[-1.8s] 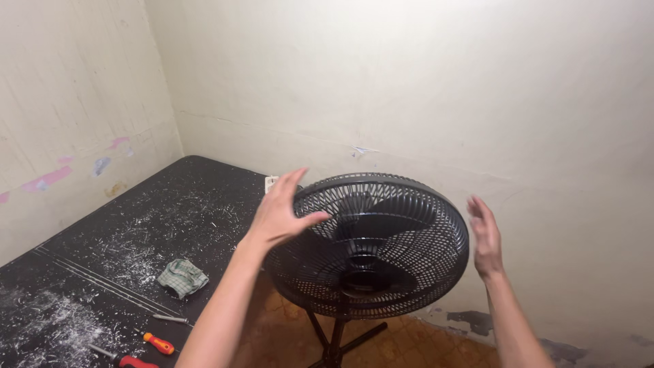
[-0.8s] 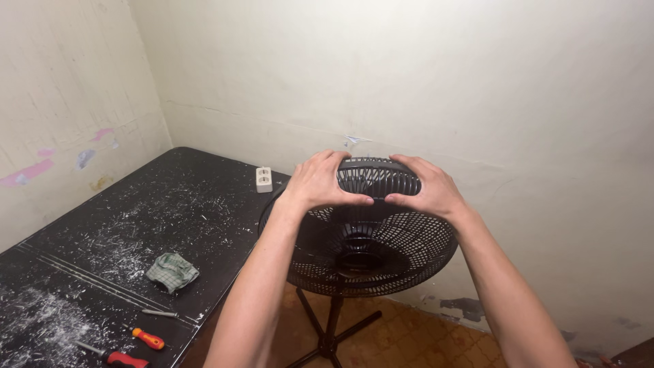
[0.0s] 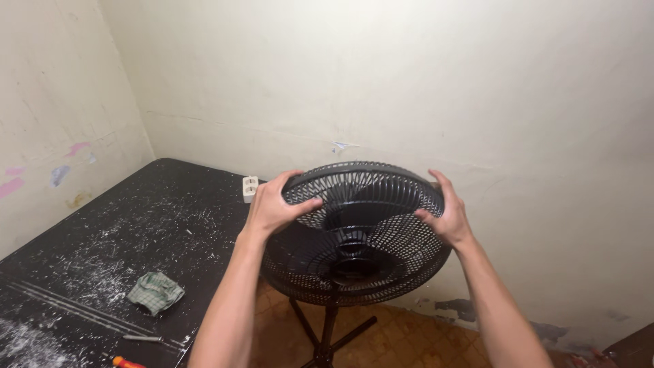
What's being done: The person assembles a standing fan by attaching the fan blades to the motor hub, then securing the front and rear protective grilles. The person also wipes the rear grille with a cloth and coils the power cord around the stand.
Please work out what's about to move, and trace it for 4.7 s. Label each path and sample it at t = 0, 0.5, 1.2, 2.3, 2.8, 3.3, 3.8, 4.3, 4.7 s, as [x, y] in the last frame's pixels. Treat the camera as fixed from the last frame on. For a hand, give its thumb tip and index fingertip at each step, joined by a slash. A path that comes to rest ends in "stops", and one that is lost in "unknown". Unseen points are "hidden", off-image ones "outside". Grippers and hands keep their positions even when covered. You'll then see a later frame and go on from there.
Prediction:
black standing fan: [355, 235] [356, 234] [354, 236] [383, 242] [378, 233] [374, 229] [372, 231] [361, 233] [357, 231]
left hand: [318, 205]/[299, 176] [256, 229]/[266, 213] [246, 231]/[268, 228] [314, 286]/[304, 255] [320, 271]/[303, 228] [297, 250]/[284, 217] [295, 257]/[281, 227] [287, 282]/[288, 278] [276, 264]/[285, 256]
right hand: [415, 213]/[432, 170] [451, 232]/[450, 206] [452, 238]/[457, 228] [444, 242]/[460, 232] [436, 253]/[454, 239] [465, 242]/[462, 232] [463, 240]/[457, 231] [465, 243]/[451, 234] [462, 260]/[451, 249]

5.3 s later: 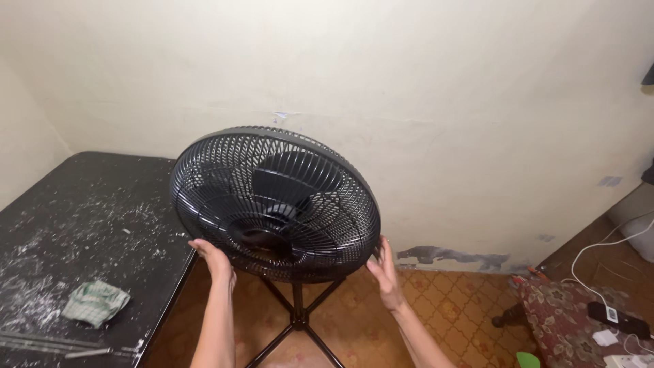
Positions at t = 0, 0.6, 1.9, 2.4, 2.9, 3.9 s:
black standing fan: [277, 208] [280, 219] [345, 218] [349, 218] [350, 229] [342, 210]
left hand: [197, 239]/[191, 243] [188, 206]/[155, 190] [270, 267]/[254, 225] [277, 232]/[277, 218] [314, 208]/[322, 207] [292, 232]/[273, 216]
right hand: [371, 261]/[381, 233] [360, 262]/[379, 235] [419, 230]/[411, 228] [405, 232]/[394, 227] [403, 232]/[403, 226] [394, 204]/[405, 172]

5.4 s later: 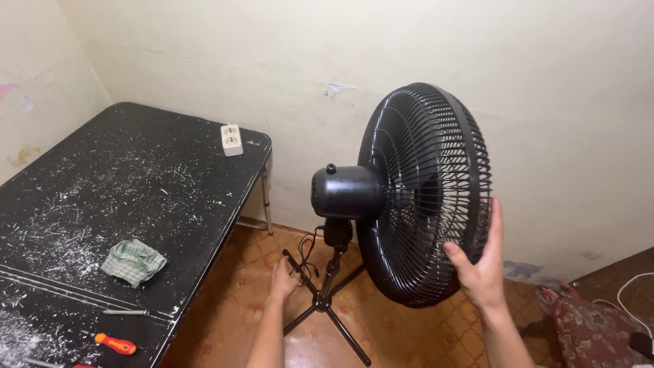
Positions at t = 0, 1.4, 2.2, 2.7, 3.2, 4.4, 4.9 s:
black power cord: [305, 261] [311, 306] [316, 270] [307, 269] [298, 268] [309, 271] [310, 271]
left hand: [301, 272]/[285, 252] [295, 281]/[312, 278] [314, 271]/[316, 255] [308, 261]/[312, 257] [301, 259]/[303, 256] [313, 265]/[310, 263] [309, 257]/[307, 268]
right hand: [448, 240]/[494, 198] [322, 299]/[317, 277] [327, 261]/[323, 263] [324, 265]/[320, 259] [323, 259]/[317, 262] [325, 264]/[319, 266] [326, 284]/[318, 274]

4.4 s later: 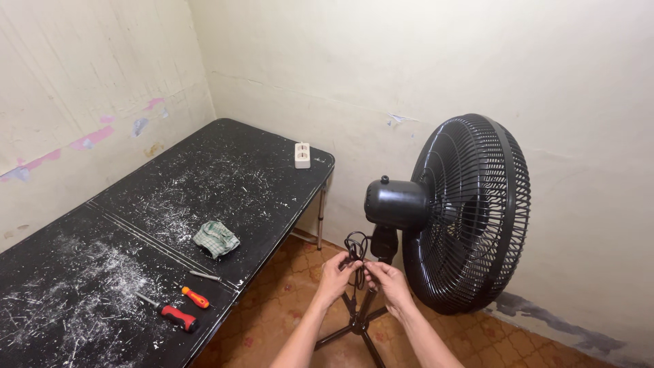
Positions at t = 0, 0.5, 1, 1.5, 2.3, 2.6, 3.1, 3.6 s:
black power cord: [357, 260] [358, 258] [354, 262] [348, 268] [354, 254] [356, 247] [310, 263] [316, 242]
left hand: [360, 262]/[357, 261] [357, 256]/[354, 265] [345, 251]/[362, 263] [350, 287]/[339, 270] [326, 285]/[312, 271] [338, 285]/[333, 263] [321, 229]/[329, 218] [296, 261]/[309, 249]
right hand: [371, 265]/[365, 266] [369, 280]/[363, 269] [370, 261]/[367, 262] [369, 251]/[366, 251] [369, 228]/[364, 231] [379, 219]/[374, 219] [357, 251]/[339, 267] [328, 234]/[317, 234]

